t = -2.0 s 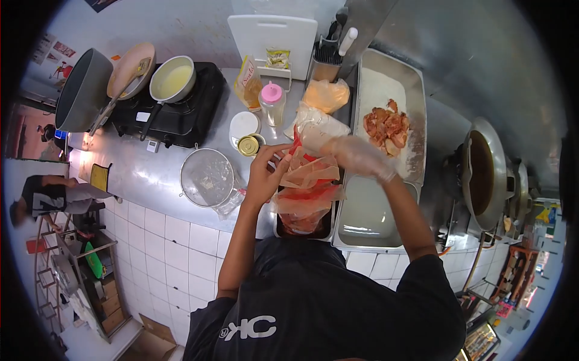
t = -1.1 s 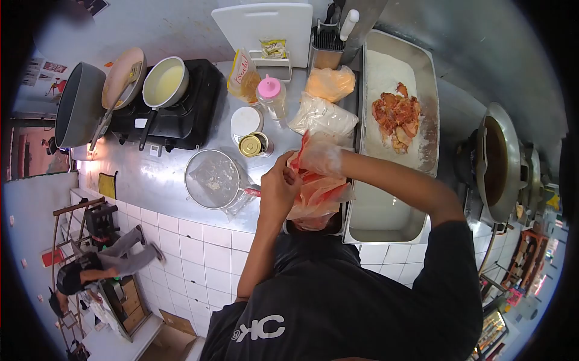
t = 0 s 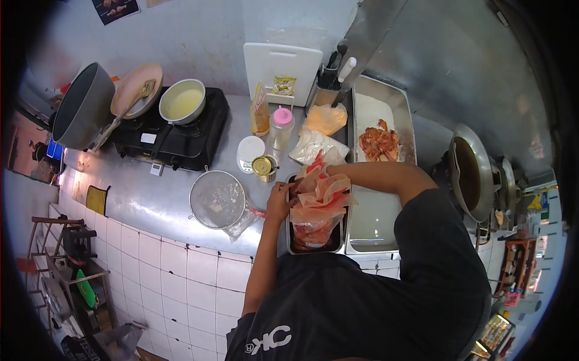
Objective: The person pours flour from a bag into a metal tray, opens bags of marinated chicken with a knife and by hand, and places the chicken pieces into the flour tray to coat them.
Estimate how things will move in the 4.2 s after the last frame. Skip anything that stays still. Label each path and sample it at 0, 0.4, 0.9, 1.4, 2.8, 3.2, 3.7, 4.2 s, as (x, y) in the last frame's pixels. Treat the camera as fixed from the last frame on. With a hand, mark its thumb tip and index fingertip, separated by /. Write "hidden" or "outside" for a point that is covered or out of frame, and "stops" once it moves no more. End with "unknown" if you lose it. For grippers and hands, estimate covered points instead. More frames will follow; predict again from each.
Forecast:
chicken bag with red heart logo: (313, 178) (316, 175) (320, 173) (327, 172) (318, 179) (326, 182) (325, 178) (319, 177)
marinated chicken piece: hidden hidden (338, 155) (366, 147) (373, 148) stops
left hand: (294, 200)/(293, 185) (297, 196)/(298, 189) (291, 200)/(291, 185) (285, 265)/(287, 257) (307, 228)/(299, 208) (321, 222)/(320, 203) (313, 207)/(316, 200) (314, 232)/(317, 227)
right hand: (305, 193)/(303, 192) (309, 190)/(305, 190) (348, 173)/(335, 167) (380, 161)/(378, 146) (329, 187)/(325, 167) (340, 197)/(335, 179) (349, 189)/(342, 180) (322, 181)/(310, 158)

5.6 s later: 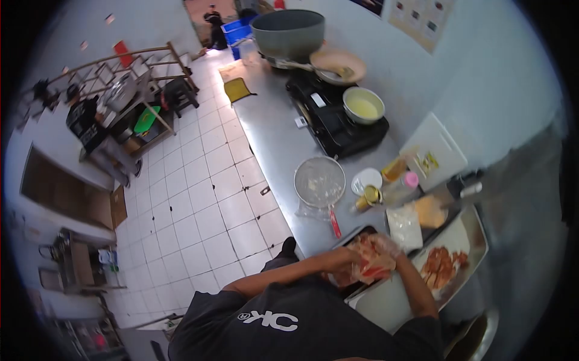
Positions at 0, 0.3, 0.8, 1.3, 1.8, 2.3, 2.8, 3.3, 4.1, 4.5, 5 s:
chicken bag with red heart logo: (373, 250) (370, 246) (372, 249) (381, 252) (388, 245) (393, 243) (388, 247) (384, 250) (382, 247) (377, 242) (383, 239)
left hand: (353, 269)/(359, 267) (352, 269)/(359, 265) (355, 270)/(360, 265) (374, 242)/(381, 234) (385, 225)/(382, 219) (384, 242)/(394, 233) (381, 240)/(388, 236) (380, 248)/(381, 244) (371, 245)/(372, 242) (376, 219)/(376, 224) (287, 266)/(295, 268)
right hand: (370, 245)/(368, 245) (375, 243)/(375, 241) (372, 252)/(373, 242) (400, 264)/(399, 259) (403, 258)/(411, 252) (393, 249)/(401, 239) (404, 255)/(406, 253) (383, 255)/(388, 253) (377, 256)/(380, 258) (377, 248)/(382, 251) (391, 242)/(393, 242)

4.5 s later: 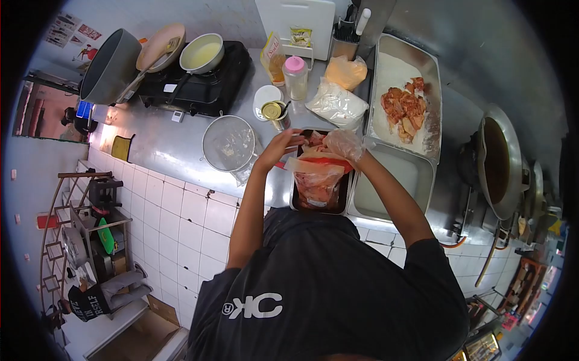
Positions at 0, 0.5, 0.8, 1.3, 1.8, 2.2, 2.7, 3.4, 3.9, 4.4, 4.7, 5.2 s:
white-handled kitchen knife: (362, 23) (362, 23) (362, 23) (362, 23) (362, 23) (361, 27) (419, 21) (410, 218) (328, 247) (314, 244) (327, 204) (327, 180)
chicken bag with red heart logo: (316, 144) (323, 135) stops
chicken bag with red stripe: (319, 167) (319, 167) (319, 167) (325, 153) (330, 152) stops
clear chicken bag with white label: (318, 190) (318, 190) (318, 190) (318, 190) (319, 188) (320, 187) (320, 185) (325, 196) (320, 196) (327, 214) (332, 210) (328, 208)
left hand: (292, 129)/(300, 131) (265, 238)/(274, 232) (256, 250)/(266, 241) (260, 216)/(262, 212) (306, 169)/(308, 160) (312, 183)/(311, 170) (307, 181)/(308, 173) (325, 182)/(321, 185) (320, 179)/(314, 187) (327, 216)/(323, 213) (325, 209)/(322, 208) (328, 191)/(325, 192)
right hand: (324, 147)/(332, 145) (328, 134)/(331, 130) (369, 134)/(367, 128) (355, 158)/(354, 150) (350, 98)/(351, 89) (357, 8)/(367, 6) (475, 21)/(471, 29) (388, 235)/(387, 234) (323, 277)/(327, 280) (304, 271)/(314, 279) (319, 240)/(329, 250) (322, 218)/(331, 230)

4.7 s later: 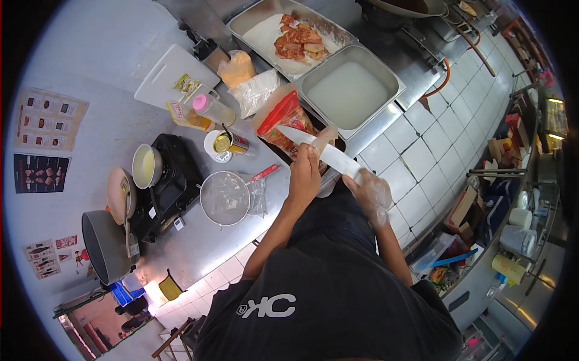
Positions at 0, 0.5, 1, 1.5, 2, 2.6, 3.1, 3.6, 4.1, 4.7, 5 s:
white-handled kitchen knife: (324, 152) (301, 137) (347, 155) (345, 53) (338, 128) (341, 136) (349, 144) (346, 146) (292, 54) (219, 24) (185, 16)
chicken bag with red stripe: (284, 118) (284, 118) (284, 118) (284, 118) (284, 118) (293, 124) (301, 131) stops
clear chicken bag with white label: (324, 146) (320, 149) (320, 146) (321, 148) (342, 160) stops
left hand: (313, 148)/(313, 151) (301, 136)/(303, 141) (310, 155)/(309, 152) (310, 160)/(310, 158) (349, 189)/(348, 181) (281, 105)/(277, 104) (297, 115)/(295, 116) (313, 127)/(311, 132) (290, 136)/(294, 131) (307, 131)/(306, 124) (306, 135)/(294, 120)
right hand: (345, 177)/(363, 176) (325, 159)/(344, 160) (367, 177)/(386, 178) (358, 67)/(375, 76) (361, 148)/(379, 154) (365, 154)/(383, 155) (374, 161)/(392, 162) (366, 161)/(384, 159) (312, 75)/(330, 82) (257, 25)/(272, 25) (207, 11)/(213, 11)

